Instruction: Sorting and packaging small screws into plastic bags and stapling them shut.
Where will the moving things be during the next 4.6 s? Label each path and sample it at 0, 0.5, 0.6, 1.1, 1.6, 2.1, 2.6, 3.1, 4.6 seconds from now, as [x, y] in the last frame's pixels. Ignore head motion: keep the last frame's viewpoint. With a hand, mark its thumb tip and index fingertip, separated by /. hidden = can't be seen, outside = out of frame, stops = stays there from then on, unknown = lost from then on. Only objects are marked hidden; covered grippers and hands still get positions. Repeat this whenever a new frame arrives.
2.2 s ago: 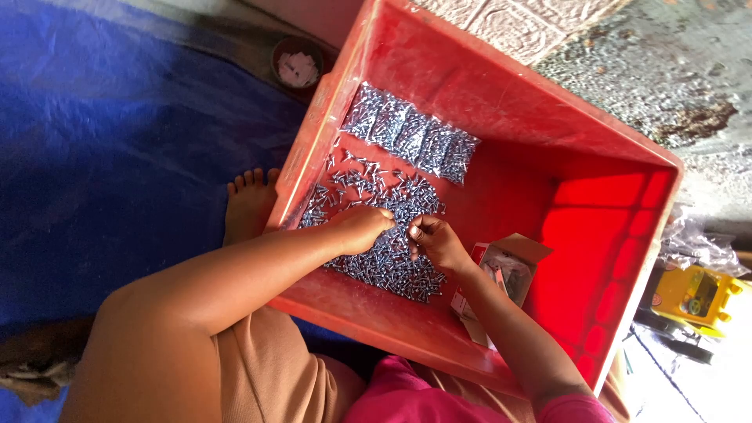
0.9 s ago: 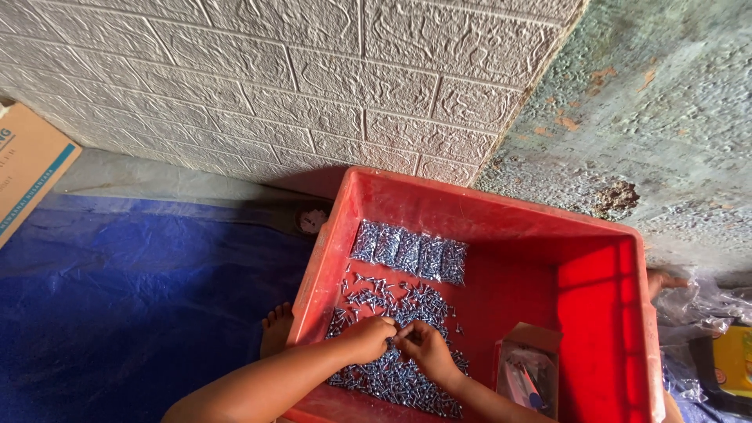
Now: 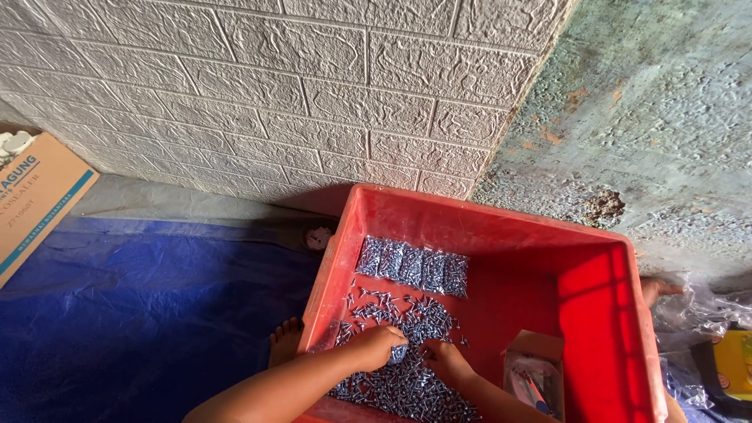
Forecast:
left hand: [383, 349]/[408, 341] [384, 349]/[411, 340] [387, 348]/[410, 339] [388, 351]/[397, 352] [386, 350]/[393, 352] [388, 348]/[396, 351] [387, 348]/[396, 351] [383, 345]/[403, 343] [387, 349]/[394, 351]
right hand: [424, 363]/[419, 356] [426, 348]/[421, 343] [426, 340]/[423, 334] [406, 338]/[412, 336] [406, 350]/[411, 346] [404, 349]/[410, 346] [402, 350]/[403, 347] [427, 368]/[425, 351] [414, 342]/[403, 338]

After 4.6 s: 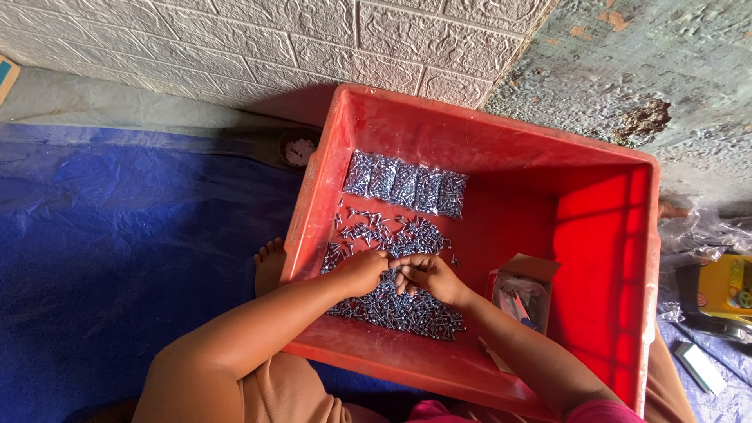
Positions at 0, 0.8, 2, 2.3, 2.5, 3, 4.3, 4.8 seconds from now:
left hand: [375, 276]/[383, 277] [375, 275]/[384, 276] [373, 273]/[392, 265] [374, 275]/[392, 270] [374, 275]/[381, 276] [373, 276]/[380, 277] [370, 271]/[391, 266] [372, 277]/[382, 277]
right hand: [404, 270]/[392, 265] [394, 277]/[391, 270] [411, 265]/[407, 260] [405, 262]/[408, 268] [396, 276]/[393, 273] [400, 277]/[397, 267] [414, 272]/[410, 273] [394, 277]/[398, 270]

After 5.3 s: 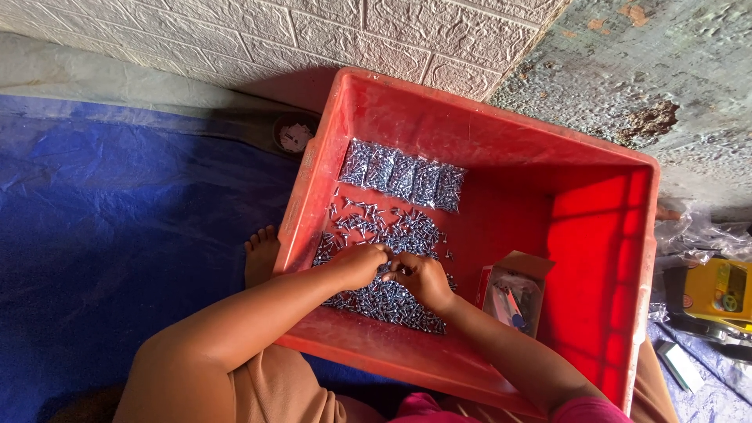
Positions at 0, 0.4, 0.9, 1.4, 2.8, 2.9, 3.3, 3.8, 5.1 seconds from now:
left hand: [372, 269]/[378, 273] [370, 263]/[388, 262] [368, 264]/[390, 260] [367, 264]/[388, 259] [371, 269]/[381, 269] [370, 269]/[381, 269] [370, 271]/[379, 271] [368, 264]/[387, 262] [368, 267]/[386, 261]
right hand: [384, 278]/[393, 271] [405, 285]/[405, 270] [409, 290]/[411, 280] [410, 279]/[408, 277] [384, 272]/[393, 265] [383, 277]/[393, 270] [379, 279]/[391, 273] [393, 293]/[402, 275] [409, 253]/[410, 249]

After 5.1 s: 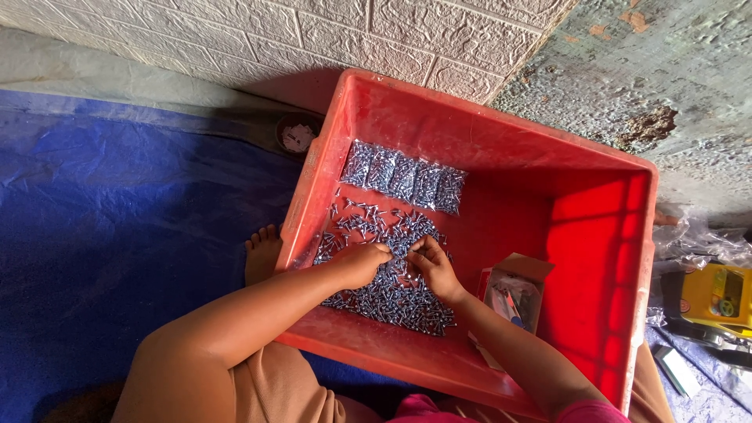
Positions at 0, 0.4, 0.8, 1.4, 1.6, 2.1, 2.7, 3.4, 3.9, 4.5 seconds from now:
small clear plastic bag of screws: [387, 264] [386, 264] [385, 265] [385, 268] [385, 269] [388, 266] [387, 265] [388, 264] [410, 263] [432, 260]
left hand: [370, 266]/[388, 260] [371, 269]/[379, 270] [371, 268]/[380, 270] [370, 265]/[391, 262] [370, 264]/[392, 261] [371, 266]/[387, 269] [372, 267]/[378, 272] [370, 269]/[382, 272] [391, 264]/[405, 269] [416, 255]/[424, 265]
right hand: [410, 252]/[412, 249] [388, 277]/[392, 263] [388, 272]/[384, 270] [411, 284]/[407, 282] [413, 274]/[408, 271] [407, 250]/[409, 236] [394, 270]/[395, 258] [388, 269]/[391, 263] [415, 276]/[417, 271] [437, 271]/[439, 271]

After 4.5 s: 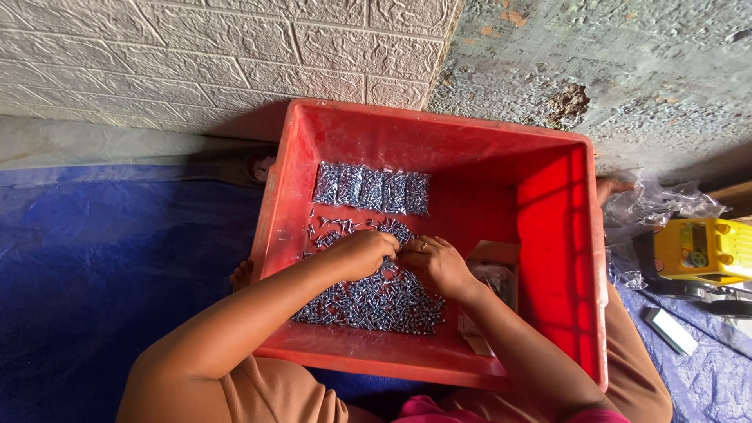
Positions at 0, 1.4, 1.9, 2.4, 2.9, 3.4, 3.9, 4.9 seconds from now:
small clear plastic bag of screws: [394, 256] [402, 248] [405, 247] [402, 246] [401, 247] [404, 248] [410, 243] [418, 247]
left hand: [377, 254]/[388, 262] [390, 251]/[384, 250] [390, 248]/[384, 249] [384, 248]/[385, 254] [381, 247]/[384, 252] [386, 246]/[391, 248] [396, 241]/[394, 242] [411, 248]/[407, 255]
right hand: [400, 265]/[402, 265] [414, 254]/[417, 253] [423, 247]/[419, 246] [411, 261]/[411, 245] [415, 253]/[416, 253] [417, 252]/[422, 245] [427, 247]/[419, 248] [424, 245]/[424, 242]

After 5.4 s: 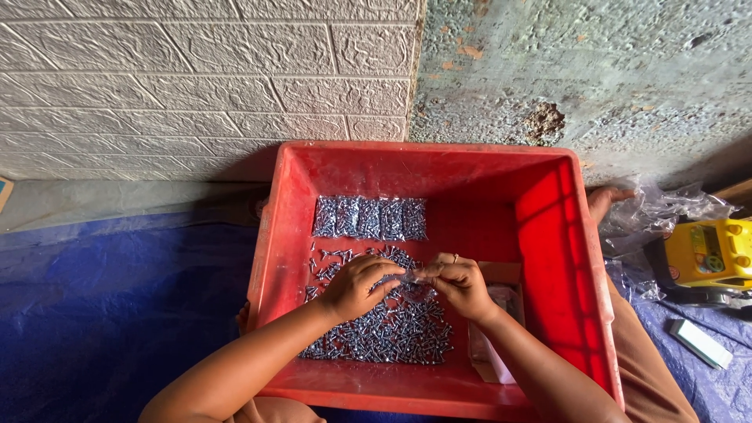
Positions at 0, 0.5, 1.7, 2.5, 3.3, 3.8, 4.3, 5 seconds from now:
small clear plastic bag of screws: [408, 278] [410, 282] [408, 272] [409, 269] [409, 266] stops
left hand: [397, 280]/[402, 272] [394, 277]/[399, 287] [394, 267]/[403, 261] [395, 269]/[404, 265] [397, 267]/[398, 262] [398, 268]/[395, 268] [399, 275]/[392, 272] [391, 258]/[392, 262]
right hand: [418, 277]/[417, 278] [424, 280]/[420, 283] [430, 269]/[420, 275] [419, 271]/[422, 255] [423, 271]/[422, 267] [427, 268]/[416, 266] [434, 274]/[423, 275] [421, 278]/[417, 253]

